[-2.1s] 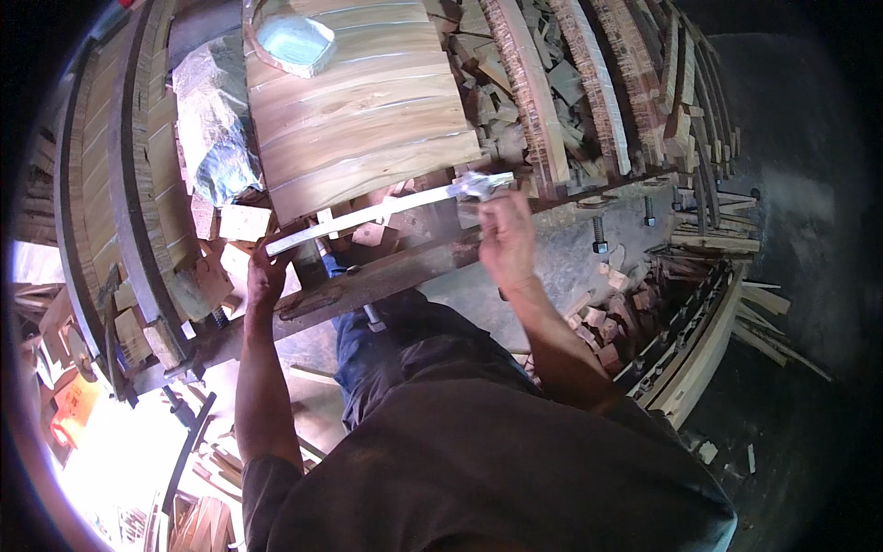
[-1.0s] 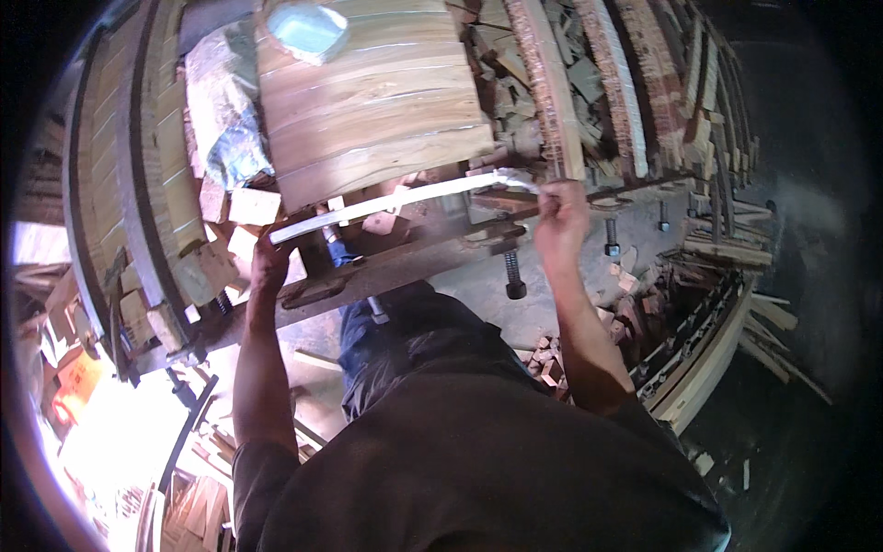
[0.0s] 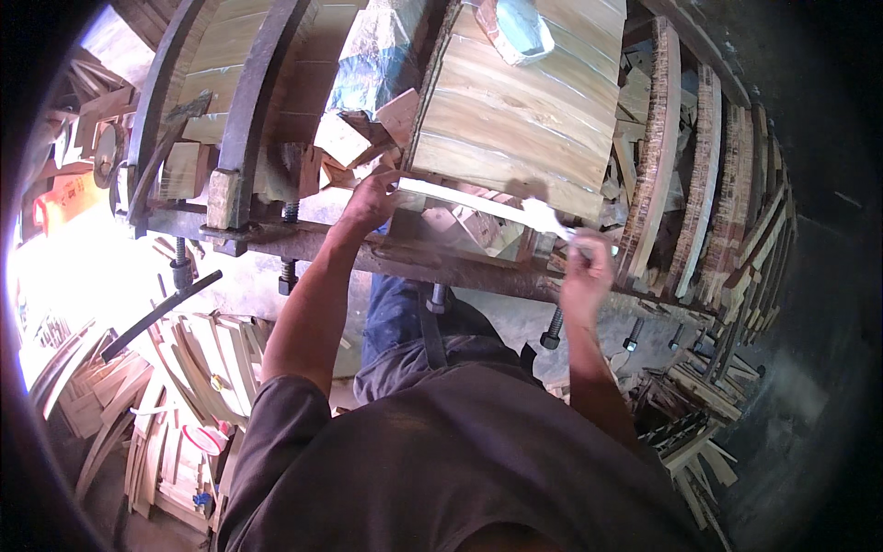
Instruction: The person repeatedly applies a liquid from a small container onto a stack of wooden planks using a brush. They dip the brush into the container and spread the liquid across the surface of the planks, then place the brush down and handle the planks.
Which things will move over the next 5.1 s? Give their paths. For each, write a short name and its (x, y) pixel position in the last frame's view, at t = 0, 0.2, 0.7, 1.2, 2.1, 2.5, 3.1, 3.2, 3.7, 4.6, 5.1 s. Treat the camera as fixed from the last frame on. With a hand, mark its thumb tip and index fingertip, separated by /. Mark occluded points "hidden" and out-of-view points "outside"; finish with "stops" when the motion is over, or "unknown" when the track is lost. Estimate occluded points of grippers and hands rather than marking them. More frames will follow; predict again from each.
light wooden plank with a knot: (497, 208) (526, 220) (493, 209) (506, 216) (499, 226) (492, 221) (500, 225) (499, 226) (510, 229) (499, 219) (502, 227)
glue brush: (549, 221) (447, 189) (468, 193) (586, 240) (591, 264) (476, 224) (537, 44) stops
left hand: (405, 198)/(408, 181) (401, 195)/(405, 180) (405, 196)/(408, 178) (398, 198)/(402, 178) (391, 194)/(405, 180) (392, 196)/(405, 180) (394, 204)/(404, 188) (394, 202)/(404, 187) (384, 200)/(393, 180) (395, 202)/(377, 200) (404, 206)/(392, 204)
right hand: (570, 246)/(572, 242) (481, 211)/(481, 207) (497, 217)/(496, 221) (601, 273)/(604, 278) (616, 290)/(621, 280) (506, 226)/(504, 213) (582, 79)/(591, 69) (610, 132)/(618, 122) (595, 268)/(594, 249) (576, 241)/(576, 240) (579, 238)/(578, 236)

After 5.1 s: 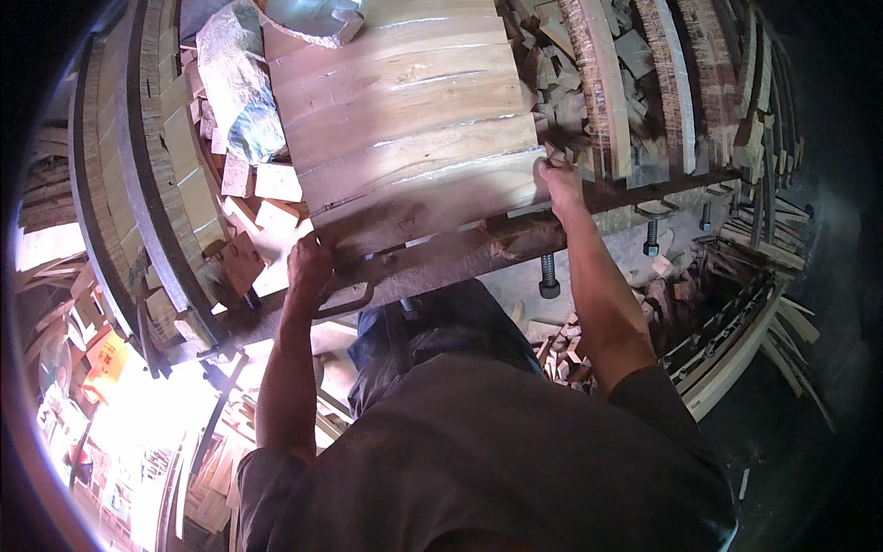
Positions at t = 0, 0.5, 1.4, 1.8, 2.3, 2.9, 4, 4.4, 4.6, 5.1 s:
small glue container with a handle: (312, 18) (312, 18) (312, 18) (312, 18) (312, 18) (312, 18) (111, 92) (111, 184) stops
left hand: (334, 240)/(327, 241) (331, 234)/(328, 230) (336, 229)/(330, 226) (326, 230)/(324, 229) (314, 241)/(314, 239) (306, 187)/(288, 176) unknown
right hand: (538, 162)/(538, 159) (543, 160)/(544, 155) (538, 169)/(550, 164) (539, 166)/(550, 162) (557, 170)/(555, 163) (581, 188)/(583, 178) (537, 305)/(537, 296) (549, 284)/(549, 280) (552, 273)/(548, 262) (540, 254)/(534, 247)

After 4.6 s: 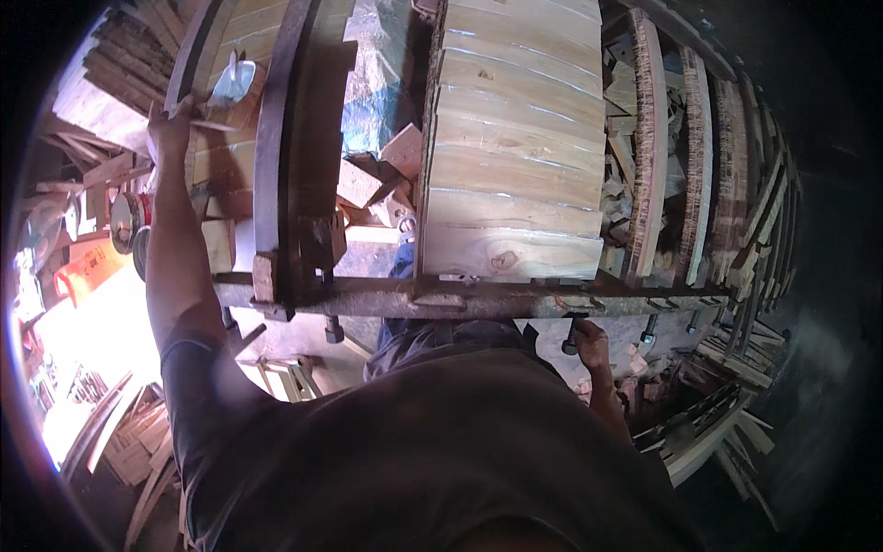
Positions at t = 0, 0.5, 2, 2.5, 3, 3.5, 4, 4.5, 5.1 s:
long glue-stained wooden beam: (762, 204) (762, 204) (762, 204) (762, 204) (762, 204) (762, 204) (765, 203) (759, 189) (745, 215)
left hand: (187, 105)/(164, 106) (344, 320)/(333, 310) (394, 387)/(382, 370) (362, 402)/(348, 389) (412, 382)/(405, 373) (401, 344)/(391, 331) (476, 351)/(465, 336) (505, 329)/(491, 318) (520, 345)/(502, 334)
right hand: (575, 336)/(572, 327) (563, 321)/(559, 314) (546, 389)/(546, 381) (541, 357)/(539, 350) (585, 345)/(583, 338) (640, 329)/(637, 328) (736, 250)/(743, 245) (733, 213)/(744, 225) (725, 240)/(719, 236)

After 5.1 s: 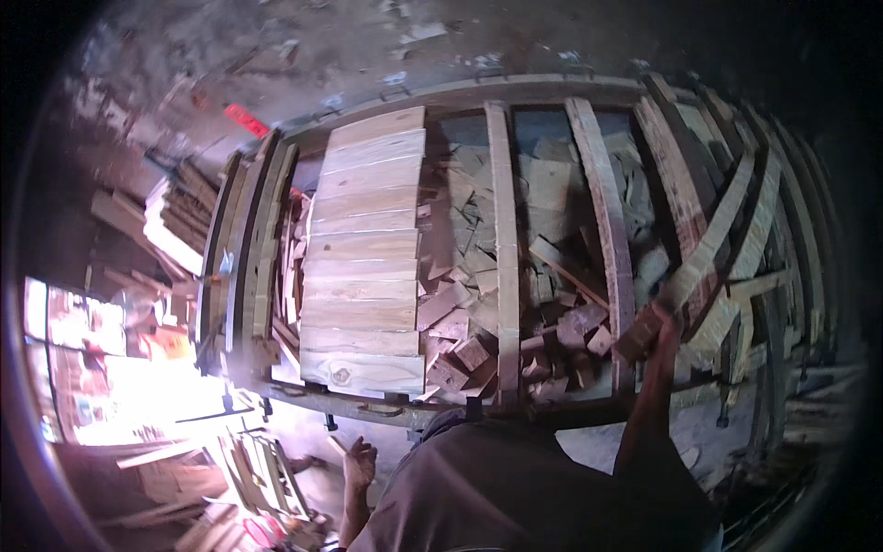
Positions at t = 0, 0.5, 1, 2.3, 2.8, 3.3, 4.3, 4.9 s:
long glue-stained wooden beam: (706, 248) (605, 260) (475, 213) (475, 272) (478, 312) (450, 364) (462, 409) (426, 415)
left hand: (375, 450)/(365, 439) (399, 490)/(389, 481) (383, 515)/(380, 511) (382, 506)/(371, 496) (368, 496)/(363, 486) (327, 476)/(325, 468) (345, 477)/(343, 468) (287, 413)/(290, 405)
right hand: (658, 305)/(650, 303) (576, 379)/(575, 366) (475, 285)/(469, 291) (476, 361)/(459, 355) (449, 409)/(435, 393) (401, 480)/(396, 454) (432, 543)/(426, 520) (352, 541)/(358, 518)

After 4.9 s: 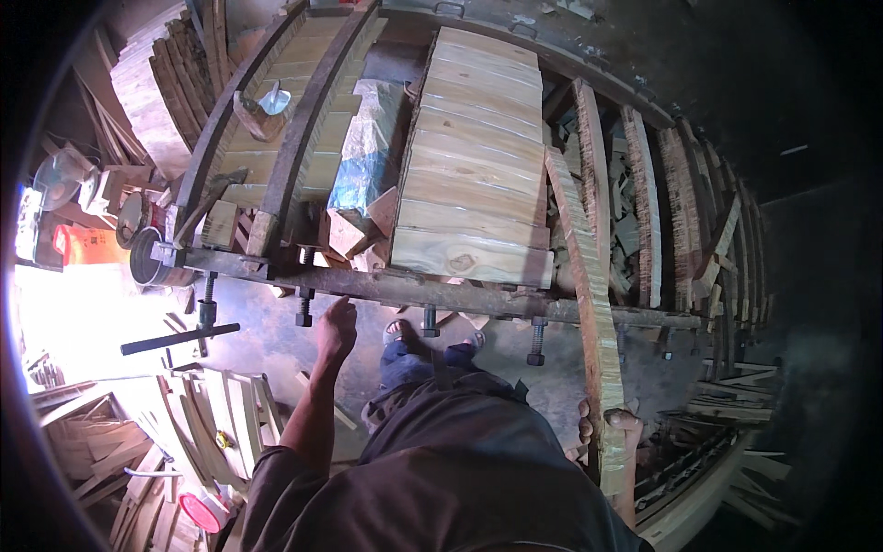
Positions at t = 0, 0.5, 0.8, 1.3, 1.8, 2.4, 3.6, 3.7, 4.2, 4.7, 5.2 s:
long glue-stained wooden beam: (592, 297) (573, 244) (519, 171) (439, 127) (431, 124) (430, 158) (429, 121) stops
left hand: (350, 313)/(348, 302) (346, 266)/(347, 255) (343, 250)/(340, 247) (343, 253)/(334, 249) (343, 256)/(334, 253) (344, 248)/(339, 248) (343, 256)/(334, 251) (342, 257)/(333, 252) (341, 256)/(333, 253) (342, 256)/(334, 250) (346, 254)/(343, 252)
right hand: (615, 418)/(592, 399) (588, 378)/(570, 362) (525, 266)/(515, 252) (422, 203)/(445, 185) (416, 201)/(432, 187) (420, 176)/(437, 168) (416, 182)/(431, 171) (415, 179)/(432, 168) (411, 188)/(436, 160) (410, 189)/(435, 163) (460, 266)/(468, 236)

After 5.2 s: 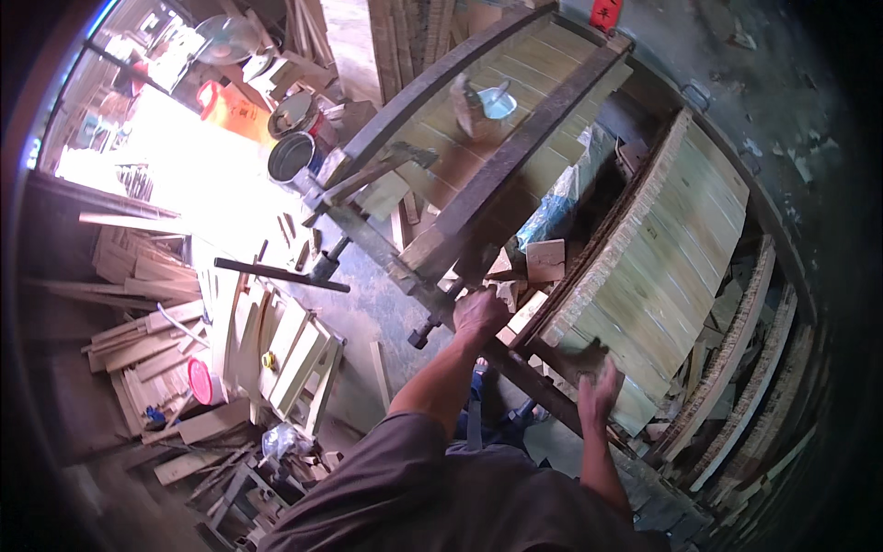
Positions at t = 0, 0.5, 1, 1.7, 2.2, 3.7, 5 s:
long glue-stained wooden beam: (780, 464) (780, 464) (780, 464) (780, 464) (780, 464) (757, 497) (683, 399)
left hand: (497, 304)/(494, 297) (495, 315)/(501, 301) (445, 408)/(449, 389) (566, 493)/(568, 487) (681, 504)/(686, 496) (713, 536)/(734, 512) outside/(574, 542)
right hand: (585, 378)/(609, 356) (563, 475)/(576, 462) (563, 534)/(569, 527) unknown

